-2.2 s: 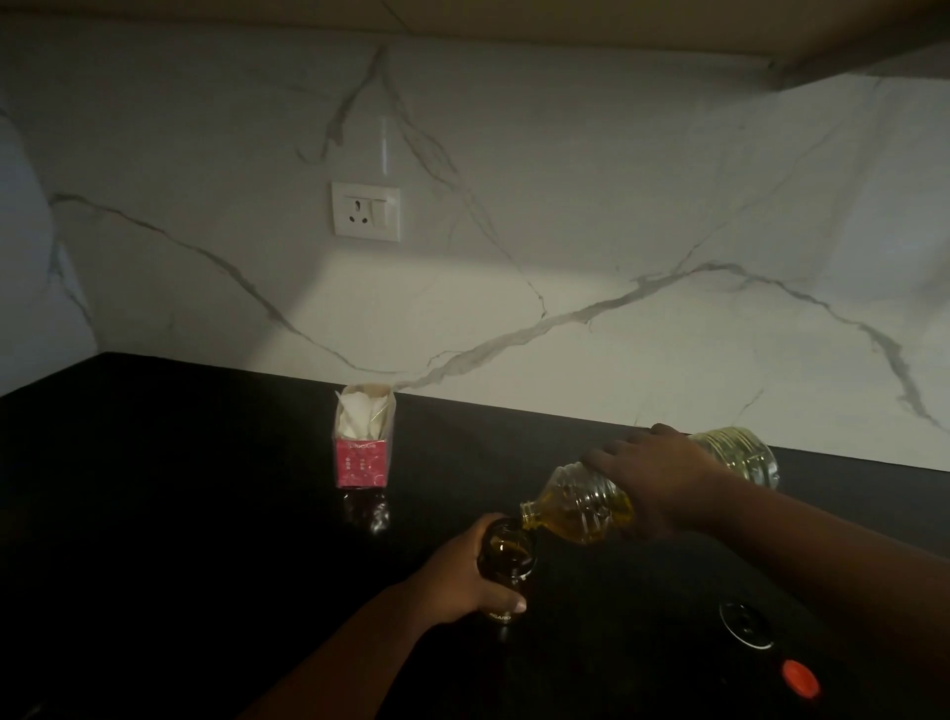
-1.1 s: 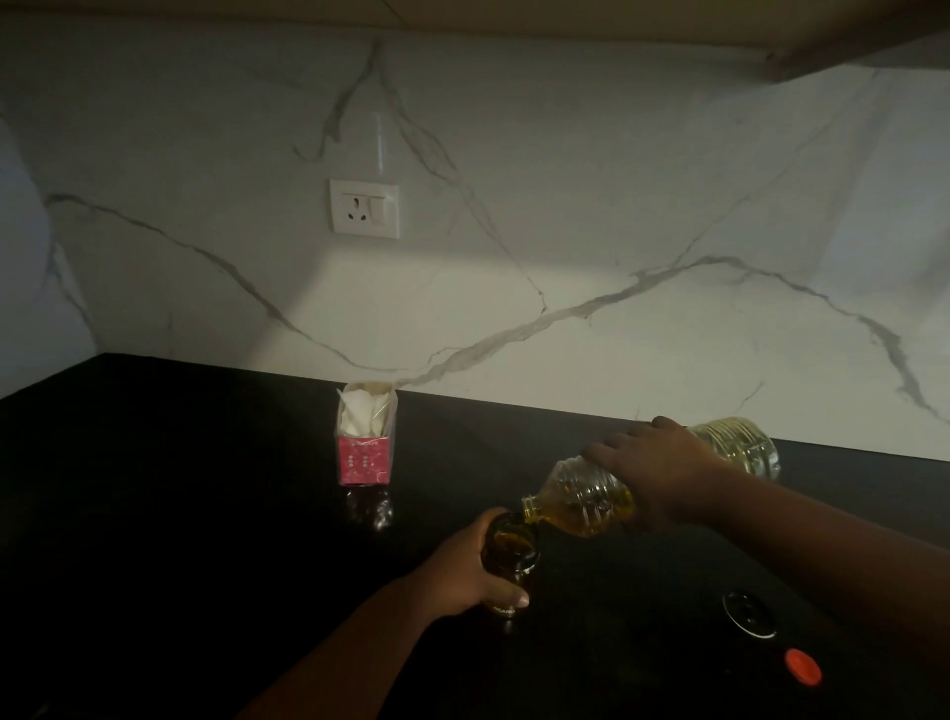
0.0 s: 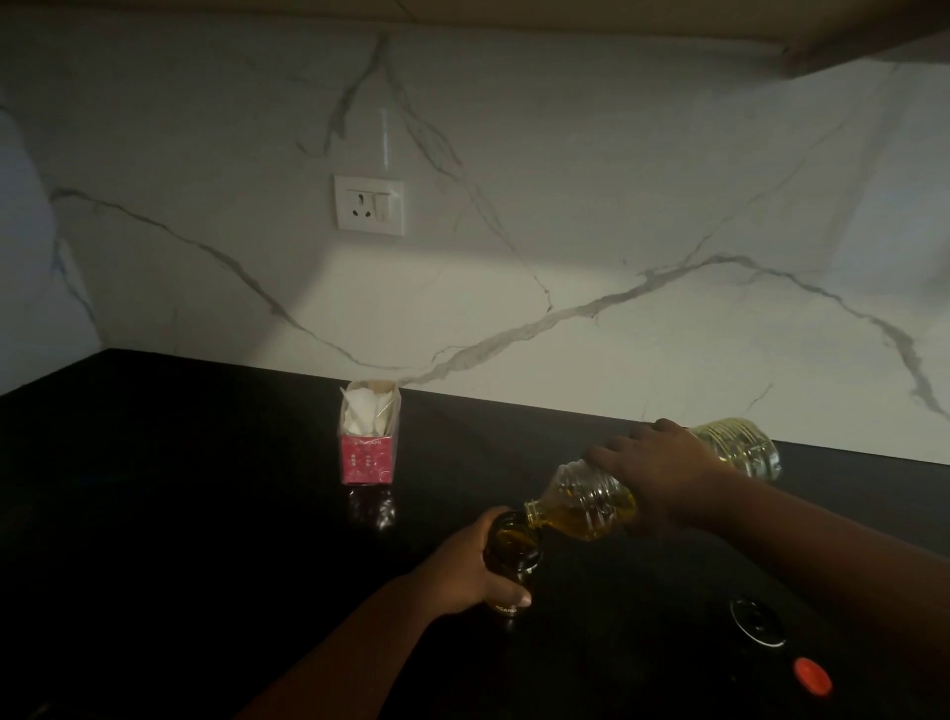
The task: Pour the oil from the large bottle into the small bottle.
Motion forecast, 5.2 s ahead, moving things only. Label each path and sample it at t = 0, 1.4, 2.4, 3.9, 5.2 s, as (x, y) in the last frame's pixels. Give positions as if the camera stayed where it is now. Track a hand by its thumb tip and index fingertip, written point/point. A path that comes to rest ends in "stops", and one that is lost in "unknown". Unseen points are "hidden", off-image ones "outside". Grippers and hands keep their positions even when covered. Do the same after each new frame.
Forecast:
large clear plastic oil bottle: (656, 478) (655, 468) (652, 465) (645, 484) (647, 500)
right hand: (613, 523)/(579, 447) (612, 512)/(576, 436) (607, 511)/(572, 434) (604, 531)/(566, 451) (602, 539)/(572, 457)

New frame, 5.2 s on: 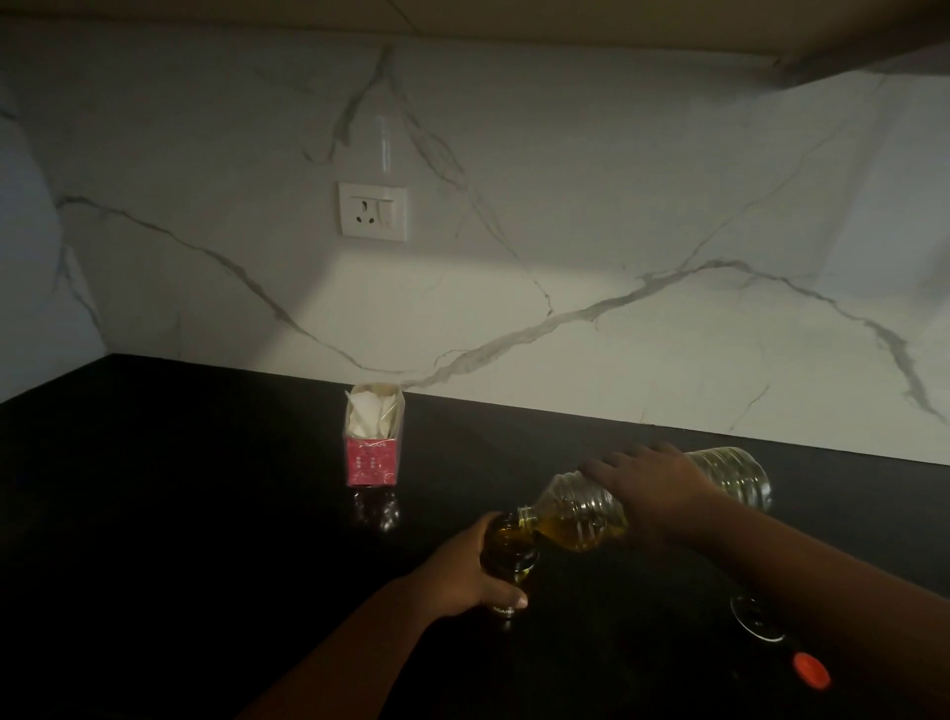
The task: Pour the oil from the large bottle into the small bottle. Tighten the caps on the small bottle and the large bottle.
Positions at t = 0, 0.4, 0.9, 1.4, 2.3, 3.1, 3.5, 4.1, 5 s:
large clear plastic oil bottle: (649, 499) (645, 513) (639, 523) (616, 501) (682, 491) (688, 513) (692, 505) stops
small glass bottle: (508, 560) (506, 561) (506, 560) (506, 561) (520, 555) (530, 560) (540, 565) (553, 566) (566, 576)
left hand: (523, 604)/(516, 519) (524, 607)/(515, 520) (524, 607)/(512, 519) (524, 607)/(513, 521) (534, 600)/(527, 519) (554, 609)/(533, 524) (566, 615)/(542, 529) (590, 615)/(552, 535) (617, 630)/(566, 549)
right hand: (605, 537)/(575, 457) (601, 551)/(578, 468) (590, 552)/(582, 468) (587, 528)/(595, 448) (648, 481)/(690, 438) (654, 506)/(699, 465) (764, 495)/(760, 488) (760, 658)/(752, 588) (764, 640)/(751, 578)

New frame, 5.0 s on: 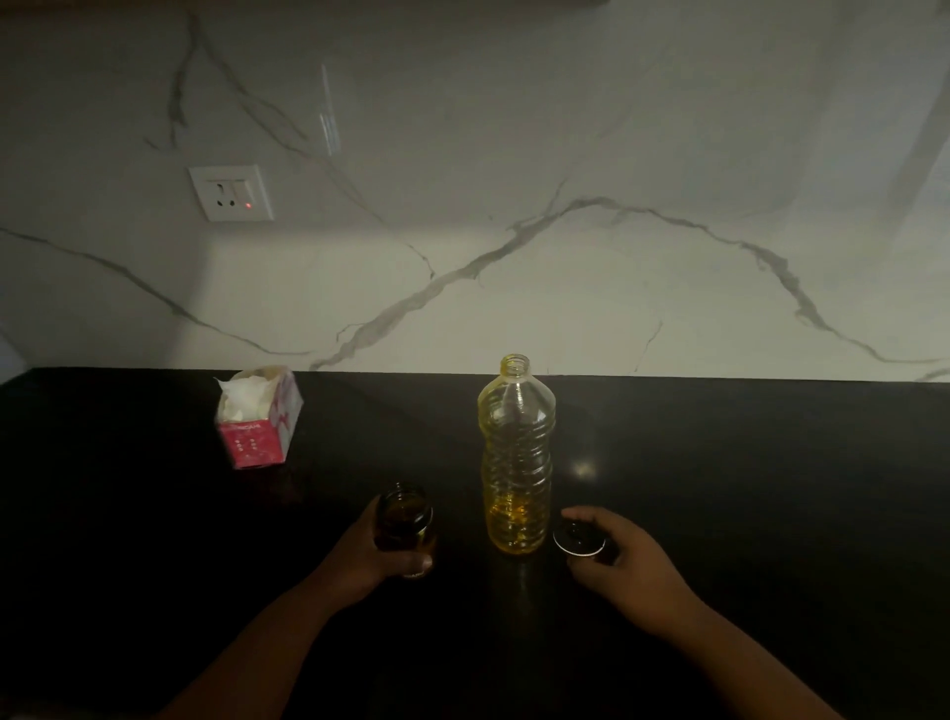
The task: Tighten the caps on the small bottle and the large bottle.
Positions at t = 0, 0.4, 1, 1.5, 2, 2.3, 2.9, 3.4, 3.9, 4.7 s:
small glass bottle: (405, 531) (376, 536) (321, 529) (315, 531) (313, 530) (308, 530) (315, 526) stops
black cap with metal rim: (579, 536) (431, 507) (308, 483) (316, 490) stops
red bottle cap: (630, 587) (630, 587) (630, 587) (630, 587) (630, 587) (630, 587) (630, 587) (630, 587) (632, 586) (556, 341)
left hand: (431, 576)/(416, 506) (393, 582)/(385, 513) (327, 571)/(341, 497) (322, 561)/(332, 498) (316, 564)/(335, 497) (315, 562)/(329, 499) (323, 500)/(280, 408) (553, 594)/(565, 508) (640, 634)/(628, 541) (561, 396)/(497, 323)
right hand: (573, 570)/(564, 514) (433, 544)/(439, 478) (307, 485)/(302, 452) (306, 483)/(306, 449) (303, 489)/(304, 462) (302, 491)/(304, 475) (310, 470)/(324, 418) (594, 527)/(585, 514) (623, 598)/(637, 555) (558, 354)/(538, 314)

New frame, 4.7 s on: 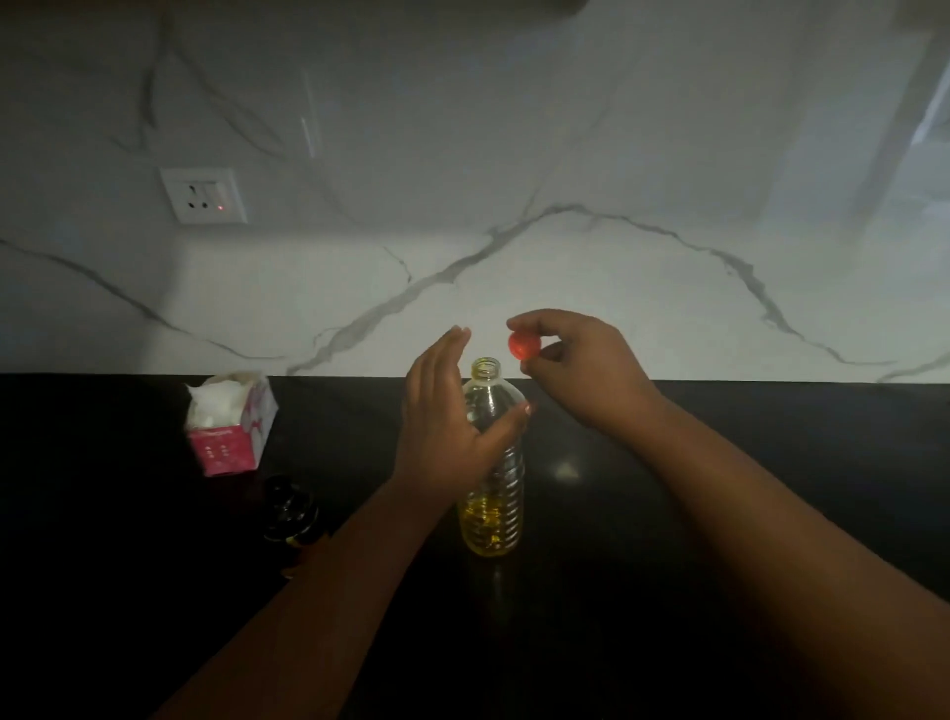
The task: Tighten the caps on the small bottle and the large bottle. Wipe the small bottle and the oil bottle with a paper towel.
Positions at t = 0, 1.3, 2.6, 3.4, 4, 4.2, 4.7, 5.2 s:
large clear plastic oil bottle: (491, 460) (495, 468) (483, 466) (502, 462) (462, 462) (463, 464) (466, 447) (466, 447)
black cap with metal rim: (288, 508) (288, 508) (288, 508) (292, 501) (295, 497) stops
red bottle cap: (524, 344) (493, 365) (495, 360) (511, 362) (466, 367) (470, 367) (437, 367) (437, 367)
left hand: (530, 398)/(468, 327) (537, 416)/(508, 371) (536, 442)/(501, 363) (334, 487)/(306, 388) (310, 564)/(309, 502) (315, 552)/(315, 497) (240, 527)/(247, 463) (196, 453)/(190, 404)
right hand: (527, 357)/(507, 318) (493, 371)/(479, 355) (465, 357)/(501, 347) (471, 522)/(519, 455) (428, 526)/(469, 468) (419, 534)/(481, 474) (331, 519)/(335, 529) (197, 395)/(186, 391)

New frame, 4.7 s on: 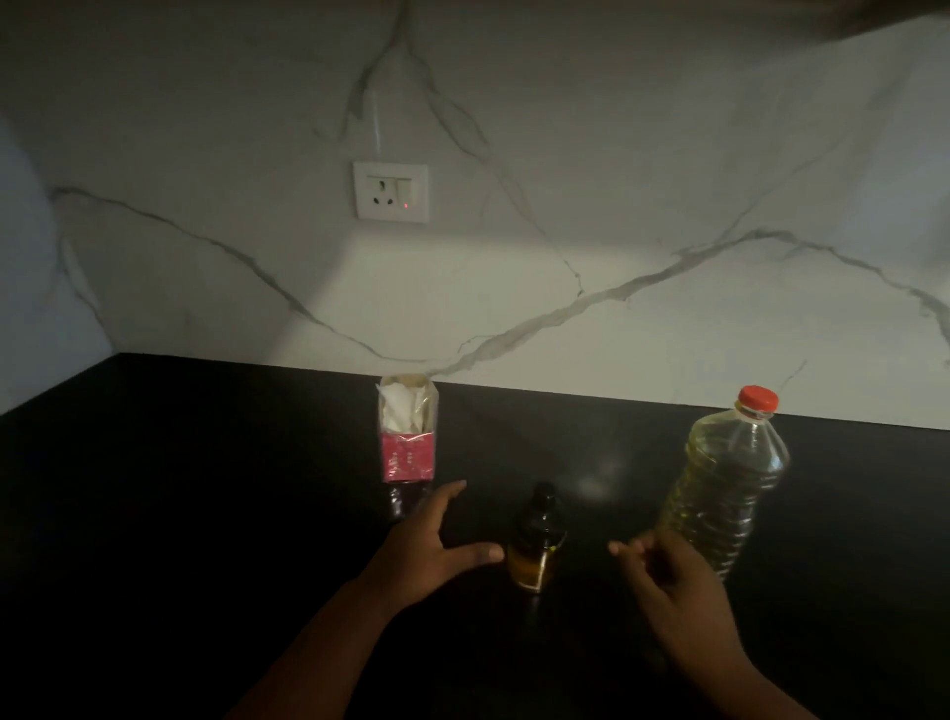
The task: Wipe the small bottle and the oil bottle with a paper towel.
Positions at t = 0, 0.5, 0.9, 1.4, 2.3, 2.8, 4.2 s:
white paper towel: (401, 407) (401, 407) (392, 396) (402, 400) (426, 377) (532, 384) (567, 544)
left hand: (507, 551)/(466, 477) (420, 461)/(398, 407) (411, 465)/(406, 408) (422, 475)/(414, 411) (446, 427)/(407, 390) (507, 453)/(501, 437) (551, 490)/(565, 477)
right hand: (614, 552)/(625, 564) (425, 401)/(409, 395) (391, 400)/(403, 397) (409, 393)/(412, 398) (458, 370)/(446, 367) (569, 375)/(564, 390) (559, 578)/(542, 559)

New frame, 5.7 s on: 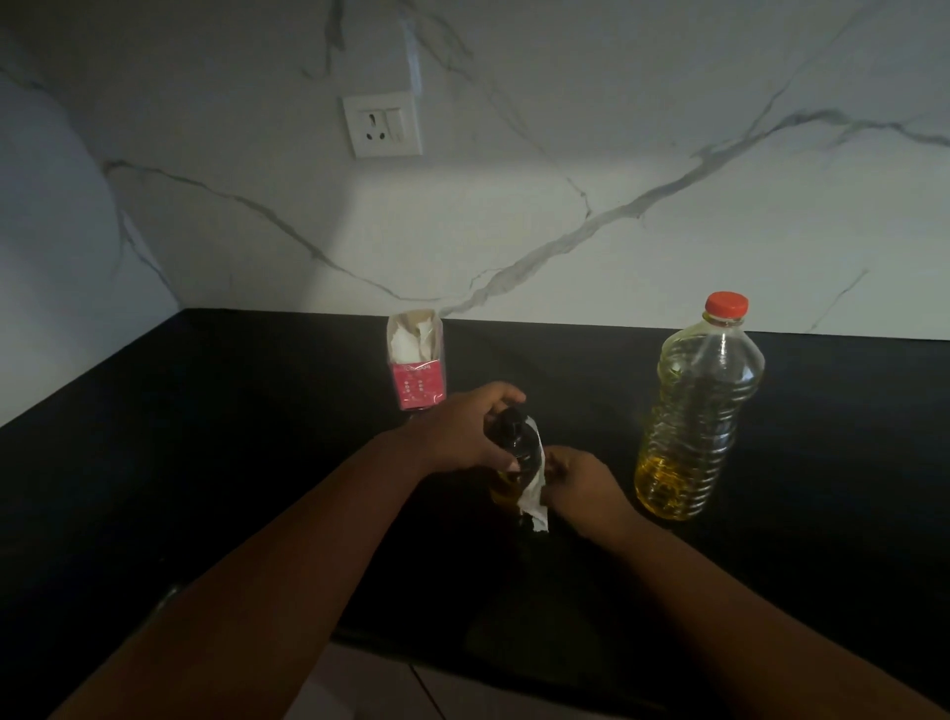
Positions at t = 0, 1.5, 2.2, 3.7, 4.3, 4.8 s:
white paper towel: (534, 478) (524, 480) (533, 462) (532, 477) (532, 468) (543, 500)
left hand: (511, 466)/(522, 401) (500, 475)/(514, 394) (506, 465)/(517, 408) (518, 471)/(491, 375) (494, 483)/(498, 384) (492, 485)/(486, 387)
right hand: (520, 486)/(521, 474) (544, 461)/(546, 444) (540, 416)/(491, 431) (560, 422)/(495, 439) (560, 393)/(478, 433) (538, 462)/(522, 443)

